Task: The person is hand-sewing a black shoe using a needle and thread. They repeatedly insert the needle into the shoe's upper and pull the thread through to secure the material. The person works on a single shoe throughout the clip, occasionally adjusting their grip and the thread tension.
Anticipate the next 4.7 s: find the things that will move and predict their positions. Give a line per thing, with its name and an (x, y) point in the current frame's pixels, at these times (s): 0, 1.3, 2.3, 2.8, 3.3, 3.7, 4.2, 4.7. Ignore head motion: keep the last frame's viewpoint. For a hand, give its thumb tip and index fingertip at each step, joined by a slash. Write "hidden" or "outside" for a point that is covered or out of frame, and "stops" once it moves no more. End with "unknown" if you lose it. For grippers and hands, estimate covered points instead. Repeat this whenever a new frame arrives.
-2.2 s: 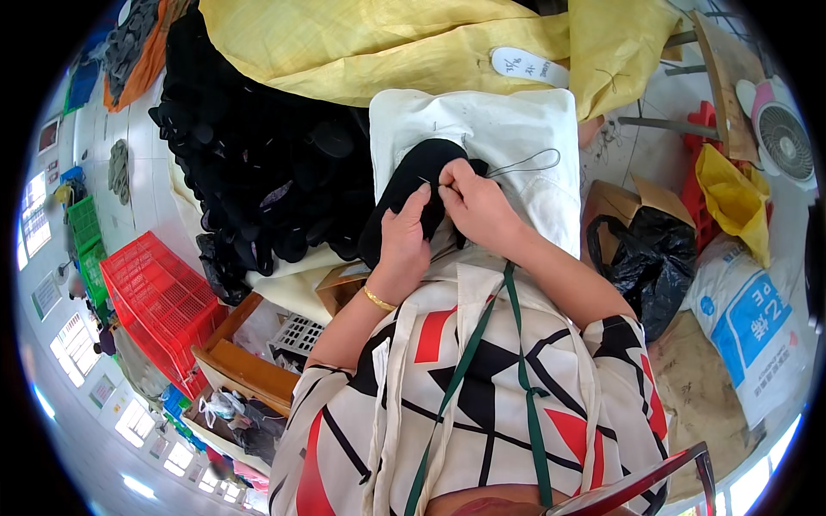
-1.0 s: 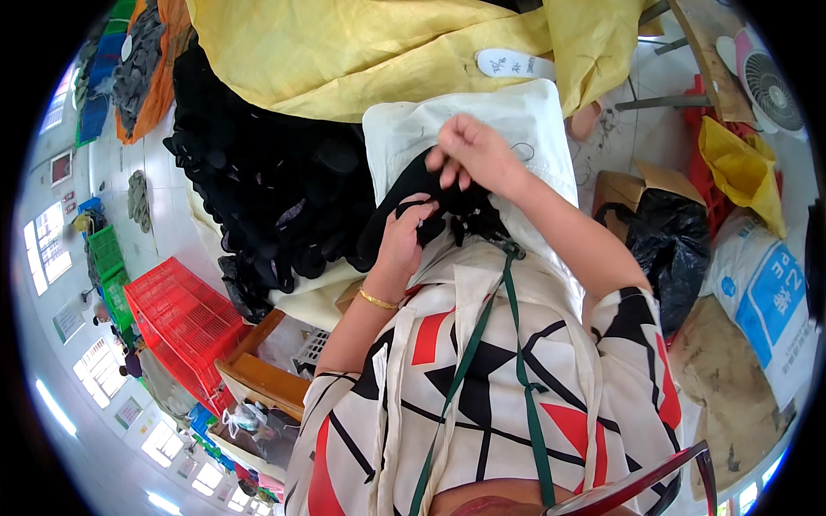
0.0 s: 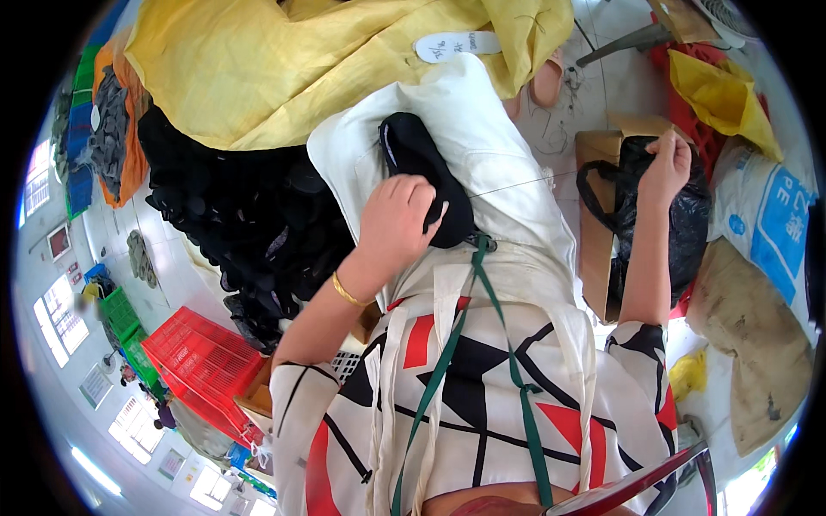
needle with black thread: (670, 133) (432, 210) (461, 209) (461, 208) (447, 190) (457, 151) (421, 230) (697, 114)
left hand: (447, 206)/(431, 190) (409, 205)/(421, 204) (438, 217)/(435, 211) (444, 216)/(441, 210) (447, 219)/(445, 210) (447, 223)/(443, 212) (446, 226)/(442, 214) (450, 238)/(446, 227)
right hand: (669, 133)/(665, 134) (447, 216)/(441, 211) (452, 219)/(451, 222) (451, 216)/(449, 209) (449, 208)/(449, 188) (457, 161)/(461, 151) (426, 228)/(432, 222) (737, 107)/(736, 119)

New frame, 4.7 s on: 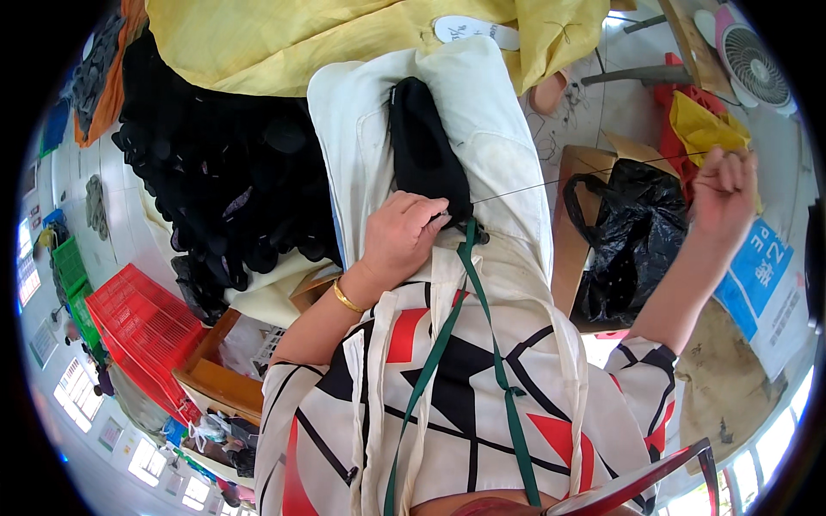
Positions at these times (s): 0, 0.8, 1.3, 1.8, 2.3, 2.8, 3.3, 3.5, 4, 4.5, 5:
black cloth shoe: (427, 152) (417, 155) (414, 163) (413, 162) (414, 160) (413, 159) (422, 153) (406, 170) (419, 163) stops
needle with black thread: (710, 154) (413, 190) (423, 209) (422, 208) (421, 208) (408, 211) (406, 211) (412, 165) (684, 93) (423, 210) (425, 216)
left hand: (443, 219)/(443, 206) (408, 233)/(409, 217) (409, 234)/(412, 227) (409, 236)/(413, 226) (415, 235)/(415, 226) (416, 238)/(421, 228) (414, 241)/(424, 225) (416, 233)/(420, 222) (421, 229)/(419, 217) (413, 222)/(404, 211) (414, 222)/(406, 214)
right hand: (747, 157)/(744, 167) (424, 197)/(419, 199) (441, 215)/(436, 208) (443, 213)/(435, 205) (433, 208)/(432, 204) (421, 207)/(425, 192) (414, 210)/(415, 202) (409, 146)/(414, 158) (718, 81)/(714, 82) (439, 215)/(435, 210) (444, 221)/(448, 218)

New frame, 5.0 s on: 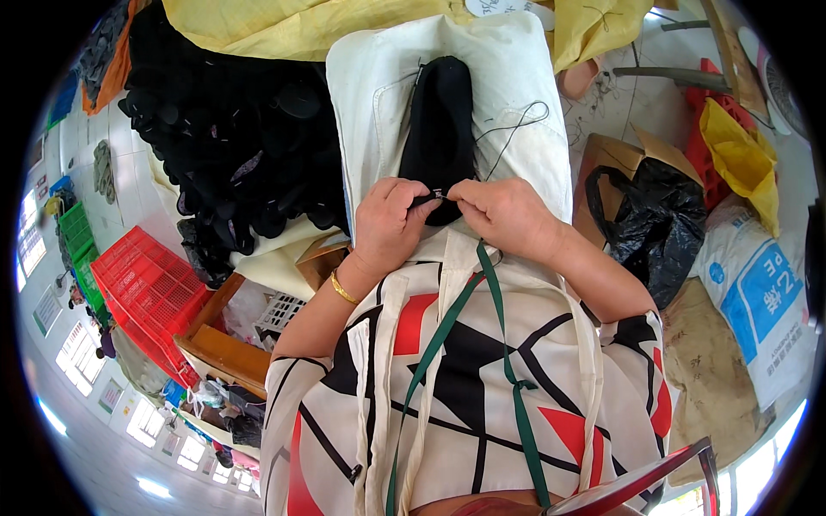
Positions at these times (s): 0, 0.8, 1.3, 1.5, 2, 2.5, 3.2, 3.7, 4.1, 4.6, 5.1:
black cloth shoe: (440, 139) (437, 135) (440, 121) (426, 148) (443, 139) (437, 138) (429, 135) (440, 142) (404, 95) (394, 152) (393, 153)
needle with black thread: (443, 196) (443, 190) (420, 181) (419, 122) (632, 68) (453, 138) (439, 127) (470, 99) (545, 104) (567, 137) (398, 78)
left hand: (431, 201)/(423, 192) (430, 209)/(434, 200) (423, 209)/(436, 196) (428, 209)/(440, 200) (435, 201)/(436, 187) (423, 200)/(424, 187) (429, 199)/(429, 187) (429, 208)/(410, 190) (368, 166)/(348, 157) (352, 71)/(361, 62) (378, 125)/(360, 113)
right hand: (463, 204)/(467, 201) (449, 190)/(451, 178) (426, 181)/(434, 178) (426, 114)/(434, 120) (744, 49)/(739, 62) (474, 170)/(464, 159) (448, 142)/(458, 147) (467, 116)/(482, 124) (553, 106)/(560, 106) (574, 142)/(579, 140) (394, 109)/(389, 90)

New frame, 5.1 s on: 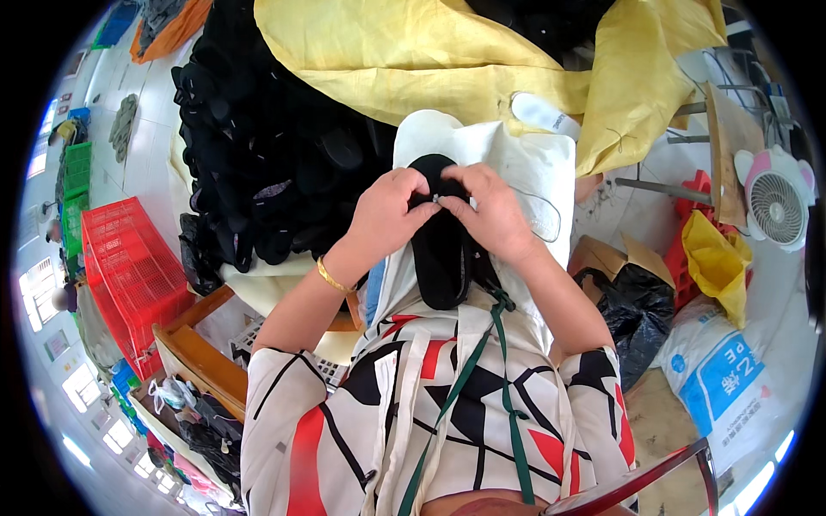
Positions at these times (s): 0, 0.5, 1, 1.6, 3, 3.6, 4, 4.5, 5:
needle with black thread: (462, 175) (460, 187) (452, 188) (474, 210) (472, 221) (587, 236) (453, 194) (439, 197) (437, 194)
left hand: (431, 207)/(421, 192) (430, 216)/(426, 201) (434, 228)/(425, 220) (429, 188)/(422, 196) (426, 170)/(419, 180) (458, 200)/(429, 185) (429, 181)/(418, 176) (428, 183)/(417, 184) (430, 180)/(421, 189)
right hand: (451, 200)/(452, 183) (451, 217)/(448, 200) (450, 220)/(448, 206) (477, 217)/(491, 219) (520, 198)/(508, 221) (590, 242)/(594, 226) (454, 212)/(457, 214) (450, 216)/(450, 213) (442, 211)/(448, 206)

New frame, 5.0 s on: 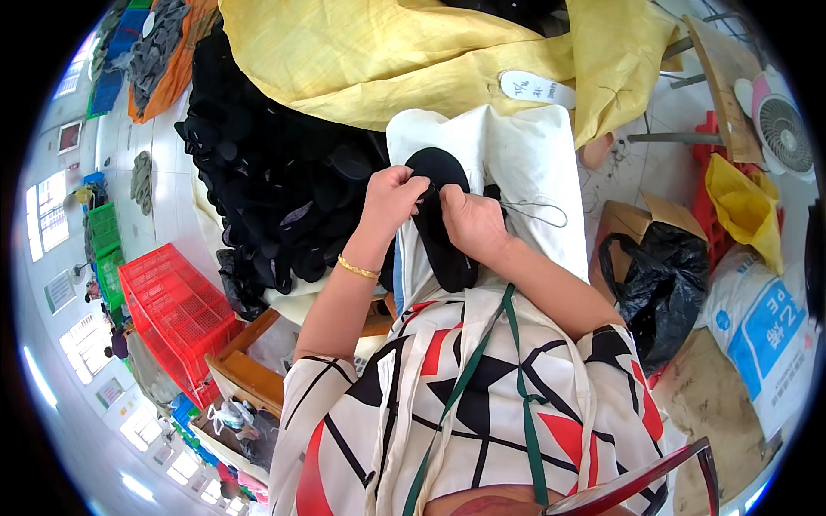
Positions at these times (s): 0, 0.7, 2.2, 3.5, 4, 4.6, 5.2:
black cloth shoe: (436, 222) (439, 220) (455, 214) (488, 239) (503, 262) (496, 267) (506, 268)
needle with black thread: (438, 190) (439, 190) (720, 231) (543, 223) (586, 267) (545, 291) (531, 240)
left hand: (427, 178)/(421, 189) (429, 177)/(423, 186) (448, 173)/(441, 182) (489, 197)/(512, 185) (505, 223)/(531, 216) (530, 242)/(506, 241) (515, 242)/(508, 247)
right hand: (445, 205)/(450, 199) (453, 205)/(455, 200) (741, 234)/(738, 240) (576, 204)/(574, 224) (599, 269)/(586, 262) (549, 302)/(554, 300) (547, 249)/(548, 245)

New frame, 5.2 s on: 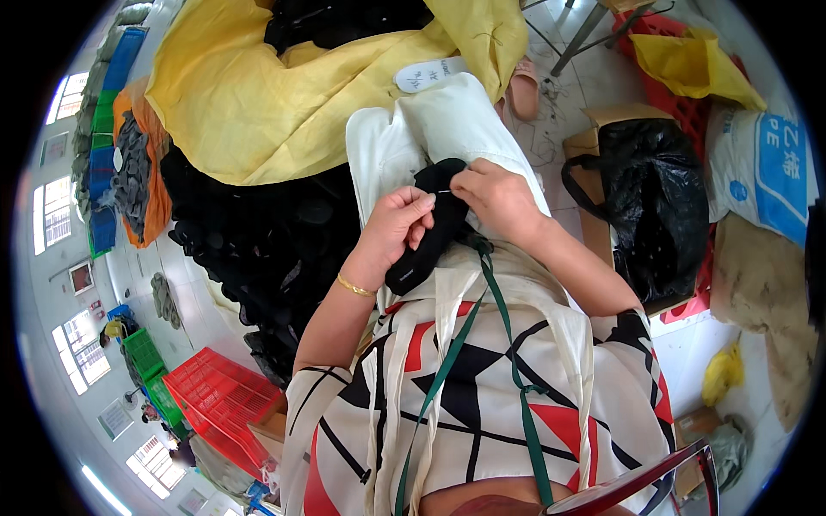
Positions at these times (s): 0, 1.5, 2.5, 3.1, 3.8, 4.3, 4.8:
needle with black thread: (444, 191) (600, 166) (453, 211) (435, 187) (572, 148) (642, 143) hidden
left hand: (431, 201)/(429, 209) (432, 193)/(423, 187) (448, 201)/(442, 213) (428, 197)/(429, 198) (428, 193)/(426, 194) (431, 191)/(424, 191) (436, 192)/(432, 194)
right hand: (466, 192)/(463, 187) (621, 160)/(618, 169) (457, 233)/(461, 224) (450, 187)/(445, 183) (600, 110)/(594, 111) (665, 138)/(663, 143) (750, 119)/(747, 127)

